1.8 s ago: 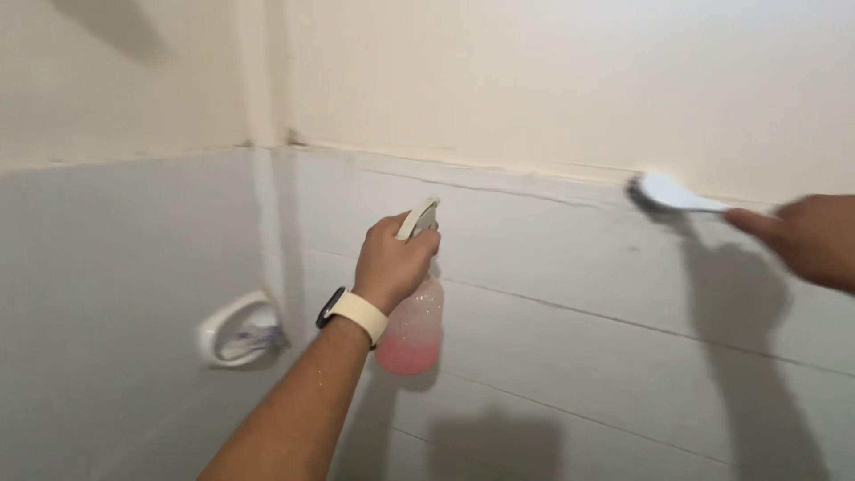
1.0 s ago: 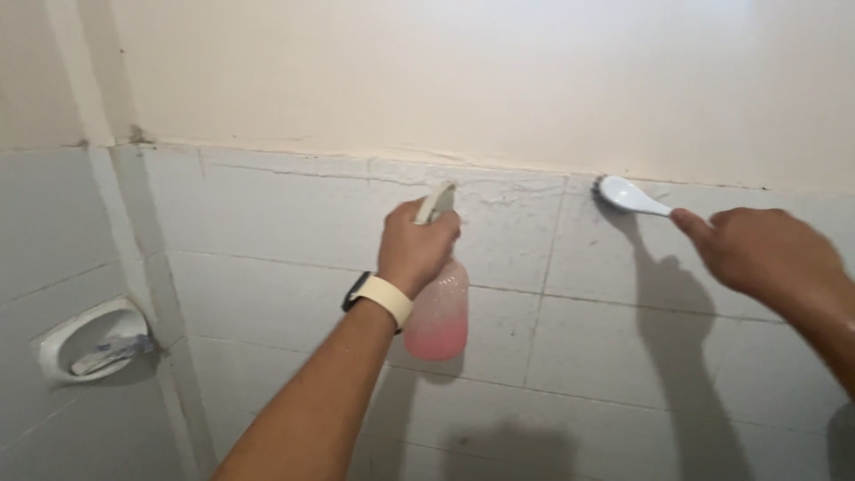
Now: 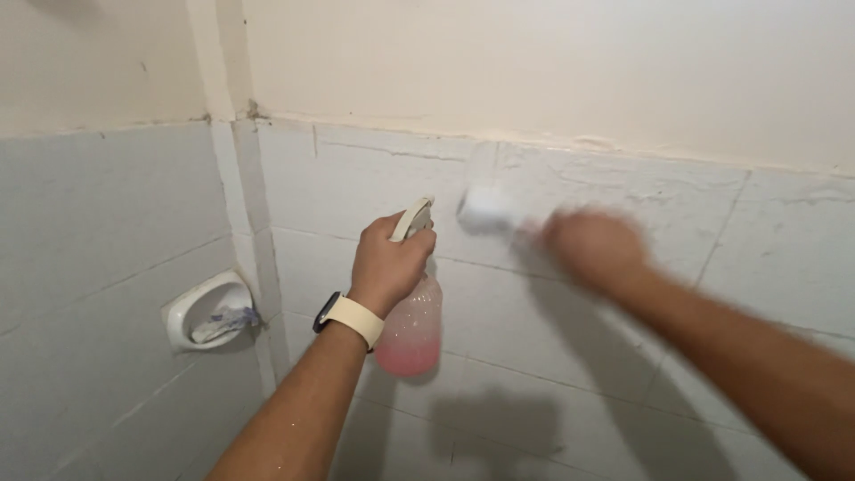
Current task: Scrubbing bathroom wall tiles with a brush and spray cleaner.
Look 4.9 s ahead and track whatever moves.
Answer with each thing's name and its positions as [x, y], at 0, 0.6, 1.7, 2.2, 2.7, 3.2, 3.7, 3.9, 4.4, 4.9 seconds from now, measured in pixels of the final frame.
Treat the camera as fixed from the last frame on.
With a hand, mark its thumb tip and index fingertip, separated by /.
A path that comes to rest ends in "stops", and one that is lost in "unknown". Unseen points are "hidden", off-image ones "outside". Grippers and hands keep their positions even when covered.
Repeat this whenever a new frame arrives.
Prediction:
spray bottle with pink liquid: [412, 310] [371, 311] [322, 265] [336, 275] [330, 305] [344, 341] [397, 437] outside outside outside
white scrub brush: [508, 219] [474, 154] [364, 148] [411, 208] [414, 169] [470, 274] [497, 327] [426, 380] outside outside
left hand: [425, 232]/[430, 232] [375, 235]/[383, 238] [317, 176]/[322, 186] [328, 193]/[332, 209] [323, 230]/[329, 244] [360, 275]/[365, 276] [396, 378]/[401, 376] [399, 446]/[413, 437] outside outside
right hand: [522, 236]/[561, 250] [486, 172]/[531, 214] [385, 155]/[417, 193] [424, 210]/[460, 219] [419, 191]/[459, 211] [494, 291]/[529, 305] [520, 355]/[530, 377] [463, 413]/[460, 417] outside outside

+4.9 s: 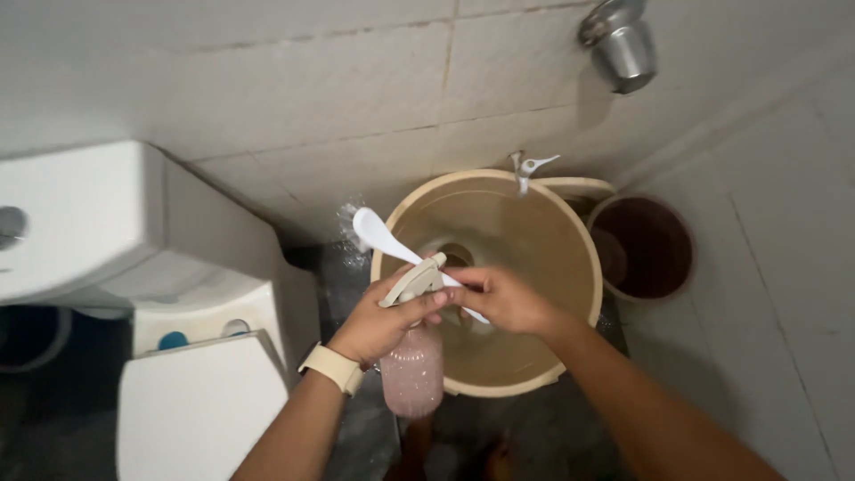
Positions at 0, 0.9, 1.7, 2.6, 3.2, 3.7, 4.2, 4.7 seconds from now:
spray bottle with pink liquid: [413, 350] [423, 272] [423, 272] [679, 308] outside outside outside outside
white scrub brush: [407, 257] [390, 235] [379, 241] [663, 198] outside outside outside outside
tan plastic water dipper: [454, 259] [431, 238] [425, 252] [813, 345] hidden outside hidden outside
left hand: [439, 298]/[440, 265] [423, 247]/[417, 231] [420, 245]/[409, 233] [729, 236]/[707, 219] outside outside outside outside
right hand: [448, 296]/[431, 280] [425, 275]/[423, 281] [439, 265]/[442, 274] [799, 375]/[786, 390] unknown

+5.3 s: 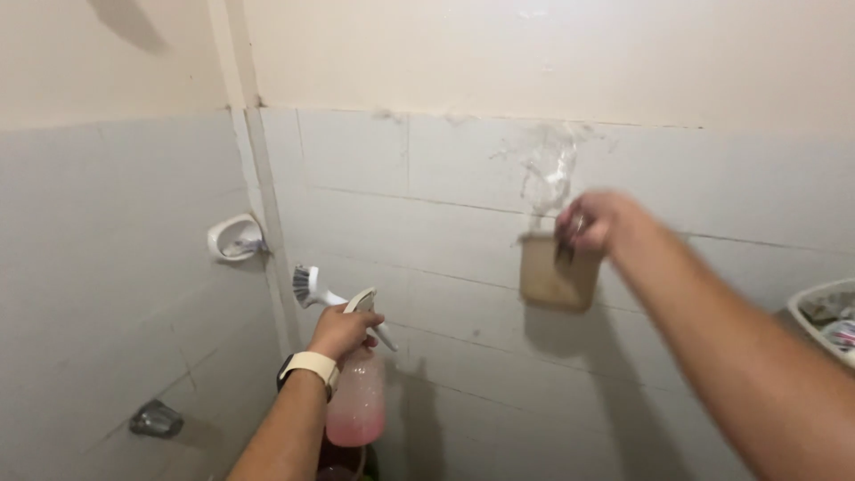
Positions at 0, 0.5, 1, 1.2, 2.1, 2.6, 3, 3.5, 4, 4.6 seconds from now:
spray bottle with pink liquid: [357, 382] [350, 479] outside outside [375, 480] [447, 316] [443, 275] [424, 282] [412, 290] [386, 294]
white scrub brush: [337, 302] [328, 392] outside outside [440, 374] [556, 239] [527, 199] [484, 231] [517, 158] [479, 162]
tan plastic water dipper: [560, 270] [484, 387] outside outside hidden hidden hidden hidden hidden hidden
left hand: [381, 318]/[377, 318] [369, 409]/[367, 407] outside outside [393, 418]/[397, 409] [442, 242]/[451, 254] [434, 203]/[444, 216] [424, 216]/[435, 223] [428, 229]/[438, 232] [398, 233]/[407, 235]
right hand: [562, 222]/[567, 218] [490, 359]/[493, 363] outside outside [443, 415]/[449, 424] [560, 267]/[572, 300] [547, 221]/[567, 262] [502, 229]/[533, 243] [532, 212]/[566, 229] [487, 199]/[525, 217]

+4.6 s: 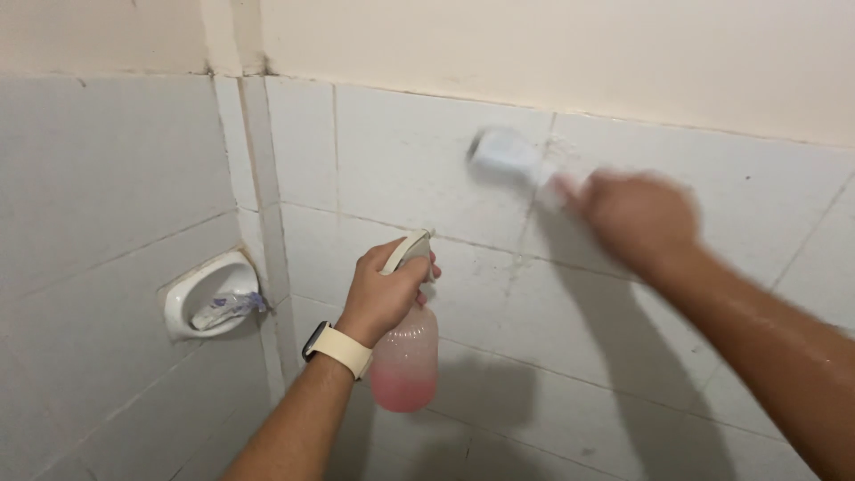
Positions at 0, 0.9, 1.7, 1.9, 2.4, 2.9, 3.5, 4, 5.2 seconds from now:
spray bottle with pink liquid: [405, 342] [374, 346] [276, 352] [274, 338] [289, 301] [274, 320] [258, 357] [247, 368] [248, 361]
white scrub brush: [532, 168] [496, 265] [372, 236] [339, 144] [370, 150] [370, 186] [326, 110] [320, 133] [312, 210]
left hand: [425, 259]/[435, 261] [397, 266]/[399, 281] [281, 266]/[291, 280] [274, 252]/[286, 268] [280, 202]/[298, 221] [272, 223]/[283, 244] [259, 260]/[269, 279] [250, 270]/[259, 286] [256, 269]/[264, 285]
right hand: [542, 218]/[590, 243] [511, 281]/[561, 299] [384, 248]/[430, 261] [351, 175]/[404, 202] [387, 173]/[438, 195] [389, 185]/[442, 203] [339, 128]/[392, 165] [334, 164]/[343, 216] [324, 236]/[333, 278]

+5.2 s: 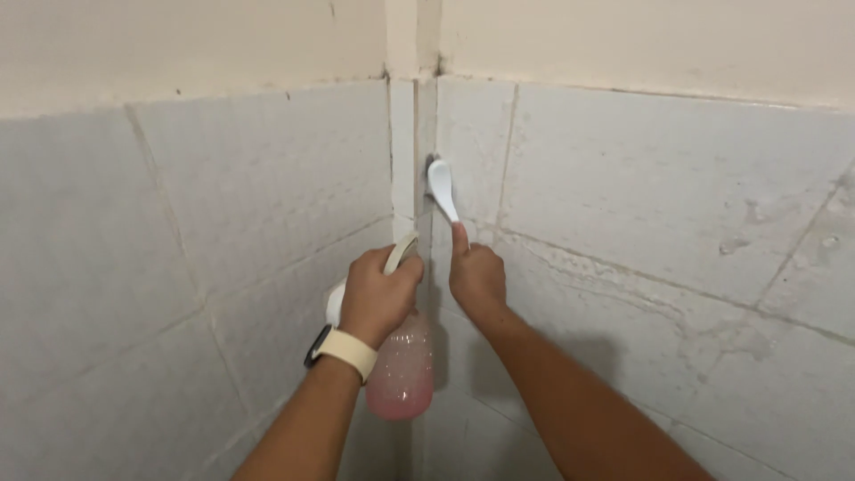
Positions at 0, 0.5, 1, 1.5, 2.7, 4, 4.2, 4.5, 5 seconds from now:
spray bottle with pink liquid: [403, 347] [407, 328] [378, 356] [390, 348] [437, 343] [587, 351] [606, 329] [601, 335] [557, 338]
white scrub brush: [448, 206] [466, 194] [449, 251] [462, 155] [576, 126] [820, 166] [796, 229] [743, 247] [688, 259]
left hand: [414, 261]/[417, 277] [406, 246]/[411, 261] [387, 276]/[387, 279] [396, 268]/[397, 274] [454, 245]/[453, 258] [624, 236]/[617, 257] [629, 213]/[628, 235] [630, 215]/[630, 240] [592, 230]/[581, 250]
right hand: [459, 232]/[461, 273] [478, 220]/[479, 264] [453, 275]/[460, 301] [471, 190]/[505, 207] [590, 165]/[628, 191] [816, 228]/outside [837, 248]/outside [775, 286]/[831, 309] [711, 275]/[762, 289]

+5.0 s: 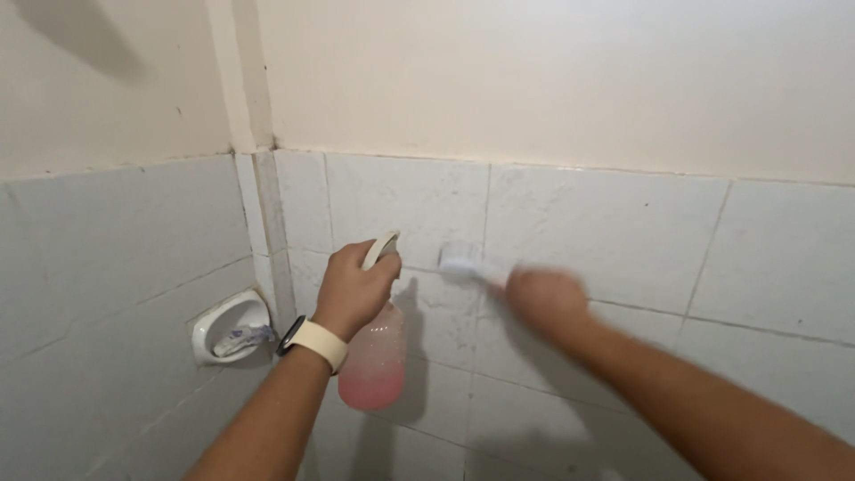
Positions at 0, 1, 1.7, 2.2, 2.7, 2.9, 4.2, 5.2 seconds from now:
spray bottle with pink liquid: [375, 339] [449, 361] [529, 350] [480, 343] [471, 347] [471, 353] [483, 371] [459, 380]
white scrub brush: [484, 273] [617, 275] [698, 295] [596, 265] [603, 217] [547, 251] [579, 297] [622, 319]
left hand: [390, 258]/[390, 273] [469, 288]/[476, 291] [529, 266]/[545, 276] [485, 264]/[501, 272] [476, 271]/[491, 277] [477, 272]/[492, 278] [486, 299]/[488, 301] [470, 317]/[481, 316]
right hand: [496, 282]/[532, 288] [631, 304]/[652, 339] [714, 334]/[690, 368] [631, 284]/[649, 326] [604, 254]/[626, 295] [565, 262]/[600, 289] [594, 322]/[611, 362] [640, 338]/[670, 383]

